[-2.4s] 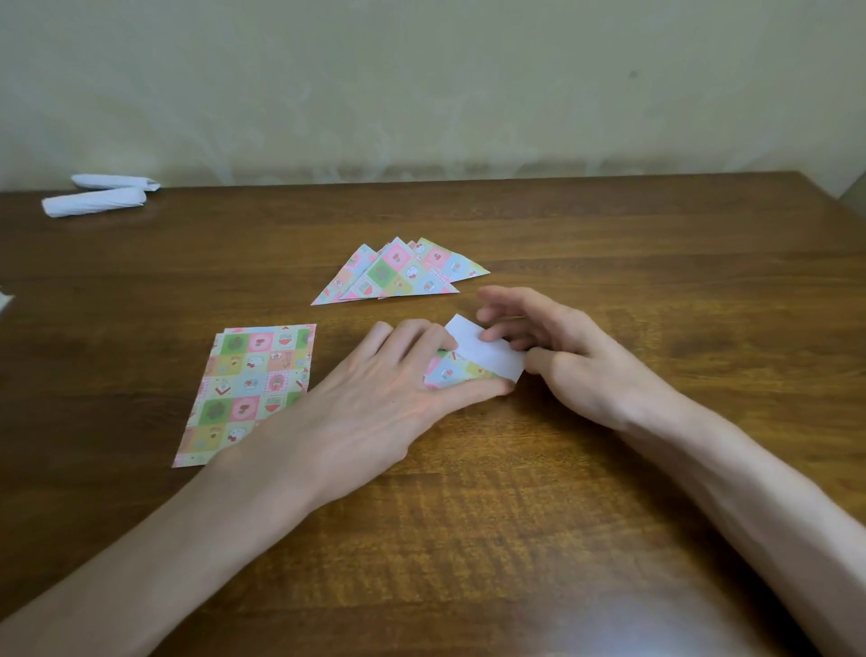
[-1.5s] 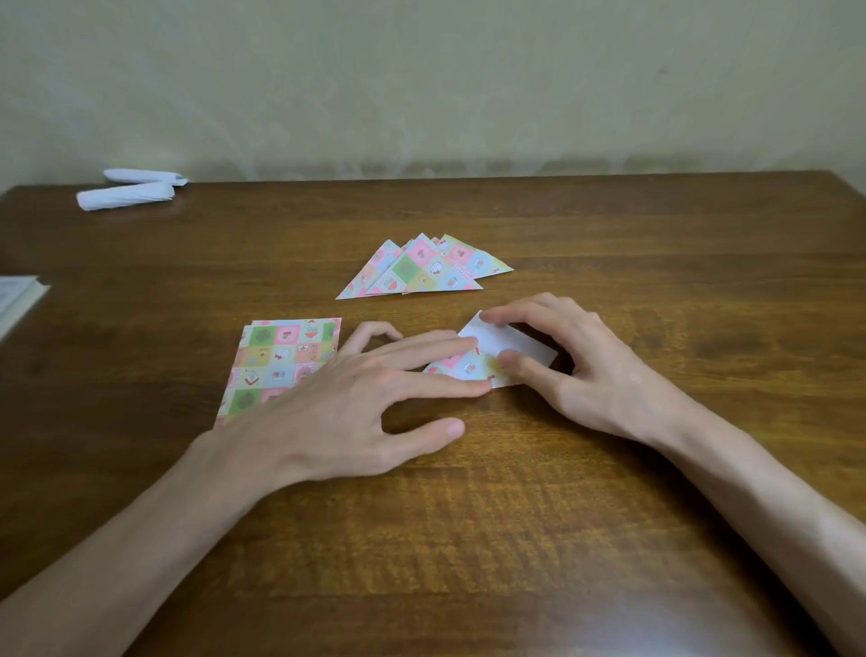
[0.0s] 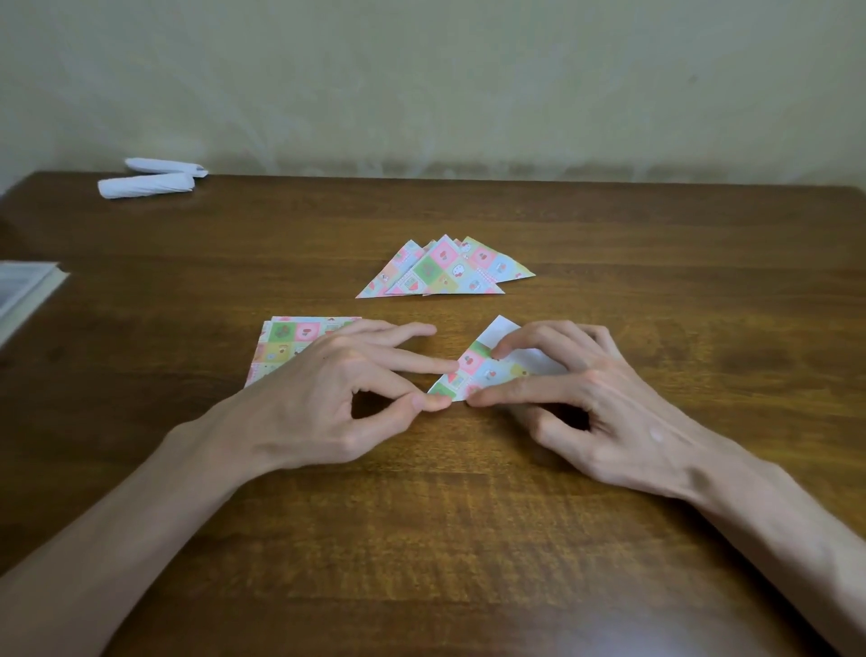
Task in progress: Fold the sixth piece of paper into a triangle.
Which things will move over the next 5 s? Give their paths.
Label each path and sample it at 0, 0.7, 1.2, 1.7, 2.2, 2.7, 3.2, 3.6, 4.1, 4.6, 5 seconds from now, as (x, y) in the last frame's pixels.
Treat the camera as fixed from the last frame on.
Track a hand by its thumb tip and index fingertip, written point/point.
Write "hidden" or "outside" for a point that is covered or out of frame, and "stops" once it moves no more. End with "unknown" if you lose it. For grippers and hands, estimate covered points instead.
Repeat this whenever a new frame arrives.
pastel patterned origami paper with white back: (497, 364) (496, 364) (484, 383) (469, 376) (468, 375) (469, 370) stops
left hand: (426, 398)/(452, 407) (417, 391)/(437, 406) (410, 365)/(423, 349) (458, 394)/(459, 369) (467, 394)/(445, 383) (469, 419)/(451, 411) (453, 412)/(454, 407) (439, 419)/(457, 404) (433, 416)/(464, 399) (434, 419)/(469, 411) (448, 436)/(472, 416)
right hand: (523, 413)/(471, 401) (552, 370)/(525, 399) (522, 401)/(505, 402) (507, 428)/(490, 356) (487, 437)/(477, 400) (492, 432)/(480, 409) (486, 409)/(484, 416) (487, 395)/(489, 396) (484, 401)/(485, 387) (485, 402)/(490, 401) (492, 422)/(489, 412)

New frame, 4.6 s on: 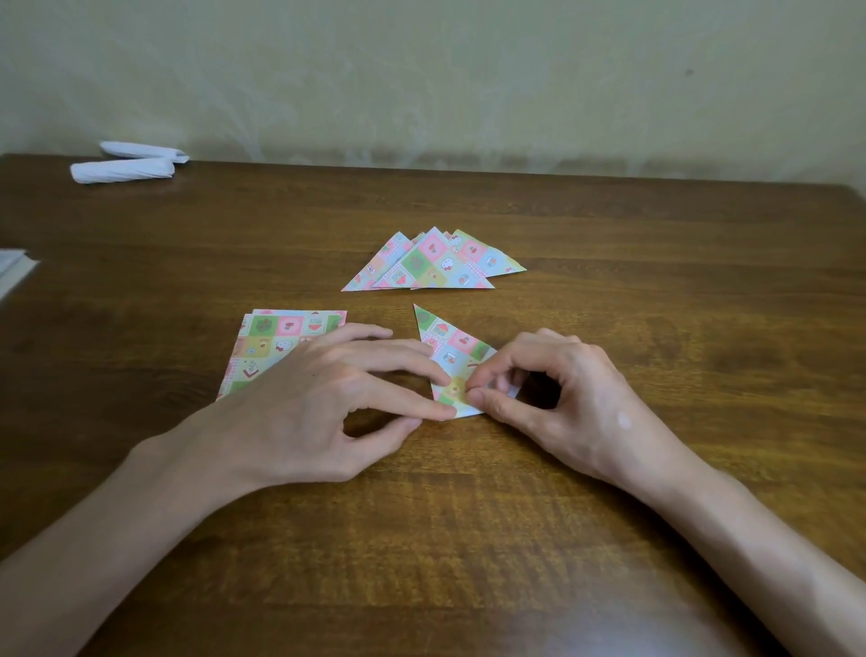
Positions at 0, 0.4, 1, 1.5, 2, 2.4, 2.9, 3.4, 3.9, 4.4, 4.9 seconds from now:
pastel patterned origami paper with white back: (461, 364) (461, 365) (461, 364) (459, 362) (455, 345) stops
left hand: (420, 417)/(456, 409) (434, 435)/(459, 415) (428, 433)/(447, 416) (426, 434)/(456, 419) (425, 415)/(454, 399) stops
right hand: (473, 401)/(478, 399) (479, 420)/(476, 411) (482, 416)/(472, 404) (484, 424)/(466, 404) (488, 417)/(463, 392) (493, 409)/(466, 395) (502, 396)/(478, 390) (507, 389)/(496, 390) (523, 367)/(521, 397) (482, 418)/(456, 397) (491, 395)/(470, 397)

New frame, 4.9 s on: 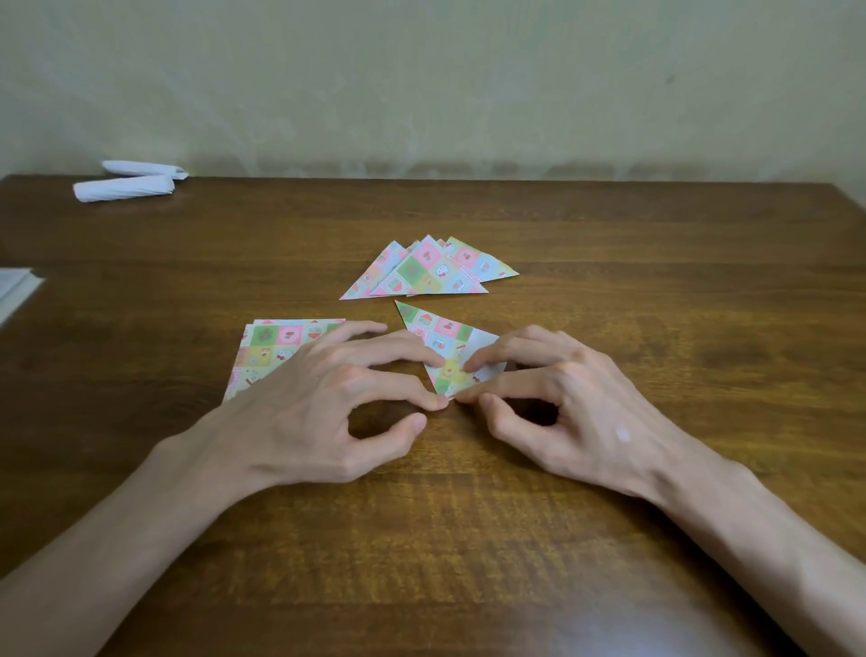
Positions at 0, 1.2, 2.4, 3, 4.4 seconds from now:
pastel patterned origami paper with white back: (451, 348) (458, 348) (461, 386) (468, 414) (461, 385)
left hand: (424, 419)/(450, 409) (438, 424)/(473, 389) (477, 421)/(455, 352) (455, 438)/(467, 305) (426, 379)/(456, 360)
right hand: (487, 396)/(466, 399) (493, 373)/(485, 305) (473, 408)/(458, 345) (474, 418)/(457, 337) (453, 471)/(449, 401)

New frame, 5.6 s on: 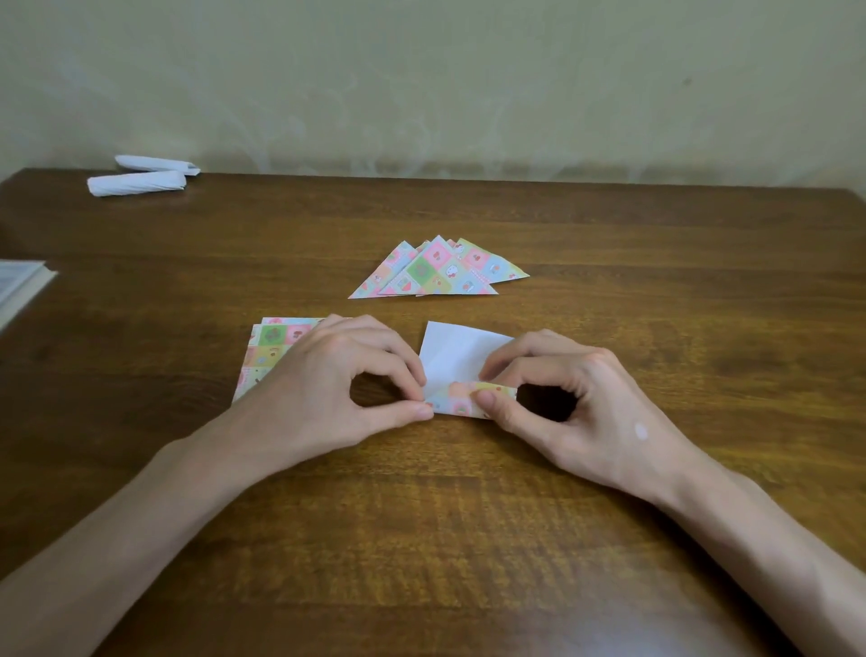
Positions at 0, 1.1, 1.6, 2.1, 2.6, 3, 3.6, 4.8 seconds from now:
left hand: (435, 413)/(424, 406) (437, 399)/(419, 403) (436, 397)/(420, 400) (436, 399)/(421, 400) (432, 400)/(429, 394) (430, 400)/(430, 393) (435, 382)/(432, 383) (432, 389)/(451, 379)
right hand: (483, 397)/(493, 411) (474, 397)/(497, 393) (477, 399)/(494, 393) (478, 396)/(492, 389) (475, 396)/(490, 386) (477, 395)/(462, 382) stops

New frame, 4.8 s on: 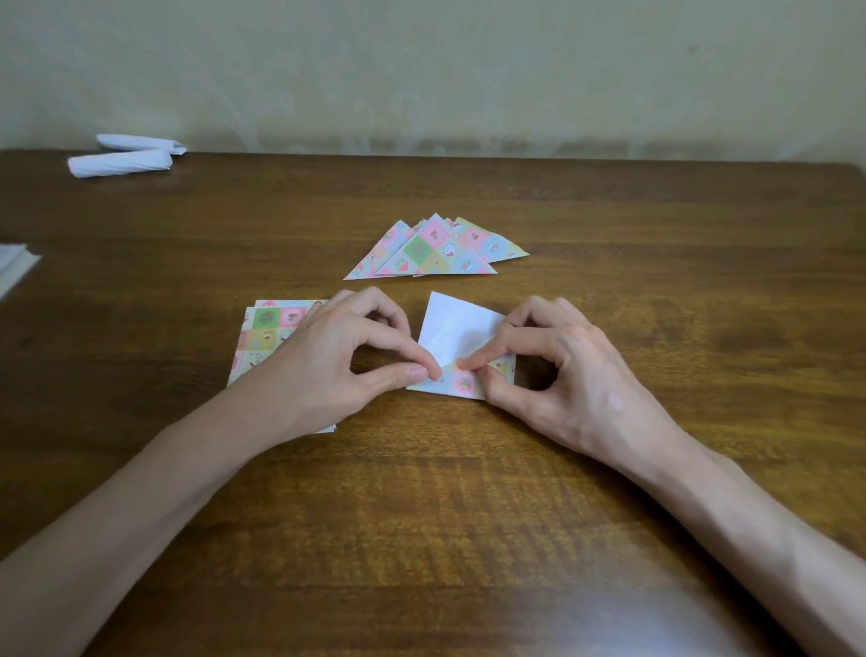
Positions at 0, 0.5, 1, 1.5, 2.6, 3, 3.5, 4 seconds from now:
left hand: (432, 370)/(451, 359) (398, 352)/(444, 365) (437, 371)/(443, 368) (443, 374)/(445, 366) (442, 380)/(443, 367) (427, 382)/(437, 366) (432, 386)/(429, 372) (426, 383)/(435, 376)
right hand: (481, 375)/(463, 366) (479, 378)/(465, 367) (479, 376)/(464, 365) (479, 374)/(465, 363) (442, 385)/(469, 357) (439, 387)/(468, 358) (431, 387)/(471, 357) (424, 385)/(472, 357)

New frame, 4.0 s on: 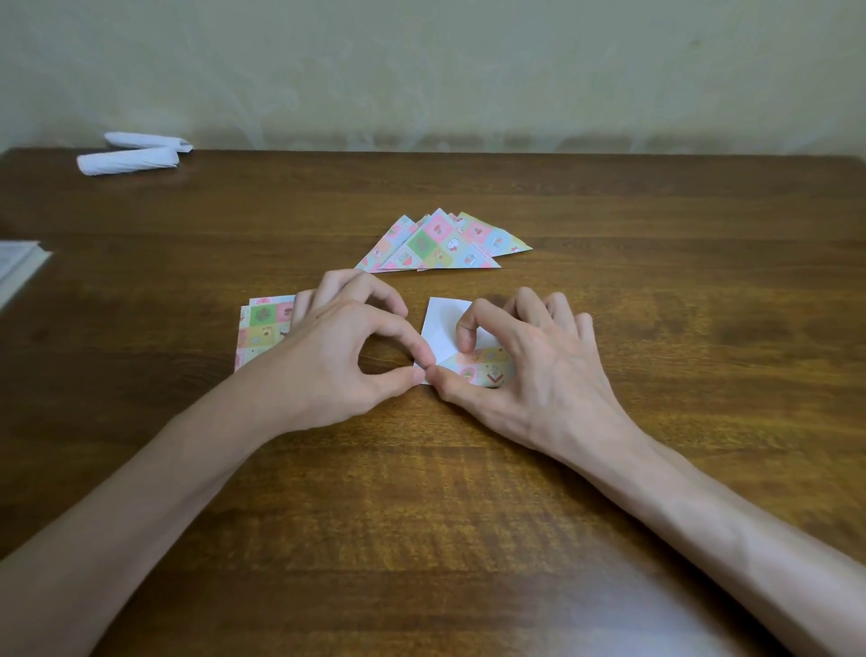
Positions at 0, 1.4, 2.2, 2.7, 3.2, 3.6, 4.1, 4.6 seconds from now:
pastel patterned origami paper with white back: (465, 345) (468, 346) (468, 343) (468, 343) (467, 344) (467, 344) (483, 350) (502, 351)
left hand: (430, 375)/(438, 368) (441, 376)/(430, 367) (455, 375)/(461, 373) (481, 383)/(460, 376) (480, 381)/(459, 377) (476, 379)/(458, 374) (477, 379)/(450, 284) (497, 404)/(488, 359)
right hand: (428, 376)/(475, 349) (447, 382)/(468, 349) (467, 386)/(463, 350) (473, 388)/(464, 352) (493, 390)/(472, 332) (506, 398)/(477, 329) (486, 342)/(484, 287) (523, 335)/(520, 283)

